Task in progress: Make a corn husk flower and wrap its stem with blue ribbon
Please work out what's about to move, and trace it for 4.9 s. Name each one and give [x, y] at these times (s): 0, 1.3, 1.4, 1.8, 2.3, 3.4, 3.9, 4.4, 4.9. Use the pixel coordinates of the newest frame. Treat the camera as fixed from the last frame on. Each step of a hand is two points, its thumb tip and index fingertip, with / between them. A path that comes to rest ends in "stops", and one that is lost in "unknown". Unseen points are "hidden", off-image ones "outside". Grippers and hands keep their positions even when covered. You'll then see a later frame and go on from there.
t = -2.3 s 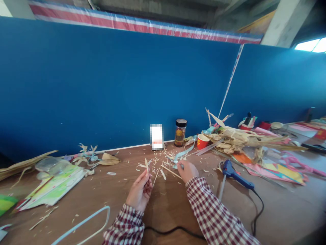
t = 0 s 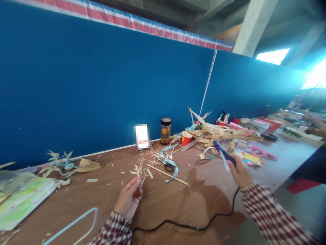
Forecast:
corn husk flower on thin stem: [138, 173] [138, 172] [138, 173] [138, 172] [135, 170] [128, 172] stops
blue hot glue gun: [223, 154] [209, 153] [212, 155] [227, 165] [187, 166] [149, 174] stops
left hand: [139, 182]/[140, 177] [140, 183]/[140, 176] [139, 183]/[140, 177] [139, 182]/[140, 177] [137, 179]/[137, 174] [131, 179]/[129, 177] stops
right hand: [229, 160]/[228, 156] [209, 157]/[207, 156] [213, 160]/[210, 159] [229, 173]/[228, 169] [188, 175]/[185, 165] [154, 177]/[147, 183] stops

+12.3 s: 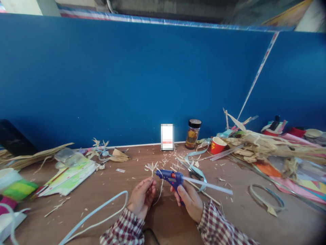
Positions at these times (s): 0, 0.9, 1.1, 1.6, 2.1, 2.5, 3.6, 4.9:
blue hot glue gun: [173, 179] [173, 179] [173, 179] [173, 179] [173, 179] [195, 182] [274, 205] [274, 205]
right hand: [178, 185]/[172, 191] [178, 185]/[172, 191] [178, 185]/[172, 190] [178, 186]/[172, 192] [178, 186]/[172, 191] [201, 192]/[199, 182] [198, 190]/[195, 190] [171, 173]/[165, 172]

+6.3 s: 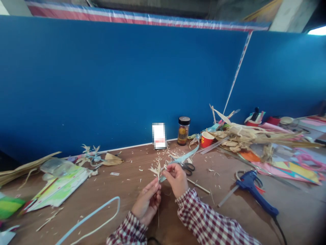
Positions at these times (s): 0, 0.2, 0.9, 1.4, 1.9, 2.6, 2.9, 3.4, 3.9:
corn husk flower on thin stem: [158, 173] [155, 171] [151, 170] [157, 171] [160, 175] stops
left hand: [158, 186]/[157, 178] [155, 185]/[154, 179] [153, 182]/[151, 174] [158, 184]/[156, 176] [161, 187]/[159, 177] stops
right hand: [163, 171]/[167, 169] [162, 173]/[164, 171] [160, 175]/[161, 172] [163, 173]/[165, 178] [163, 176]/[163, 179] [162, 177]/[163, 180] [162, 178]/[164, 181] [162, 177]/[162, 180] [161, 178]/[161, 182]

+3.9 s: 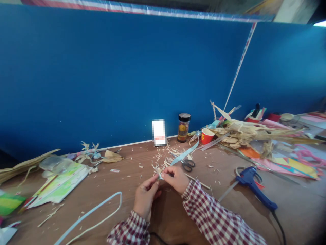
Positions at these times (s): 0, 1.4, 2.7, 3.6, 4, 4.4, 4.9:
left hand: [161, 181]/[158, 175] [157, 183]/[160, 174] [156, 176]/[156, 177] [158, 177]/[159, 175] [159, 178]/[160, 177] stops
right hand: [161, 174]/[161, 178] [162, 170]/[164, 168] [162, 172]/[161, 171] [163, 172]/[161, 171] [162, 173]/[160, 173] [162, 173]/[160, 174] [161, 174]/[160, 168]

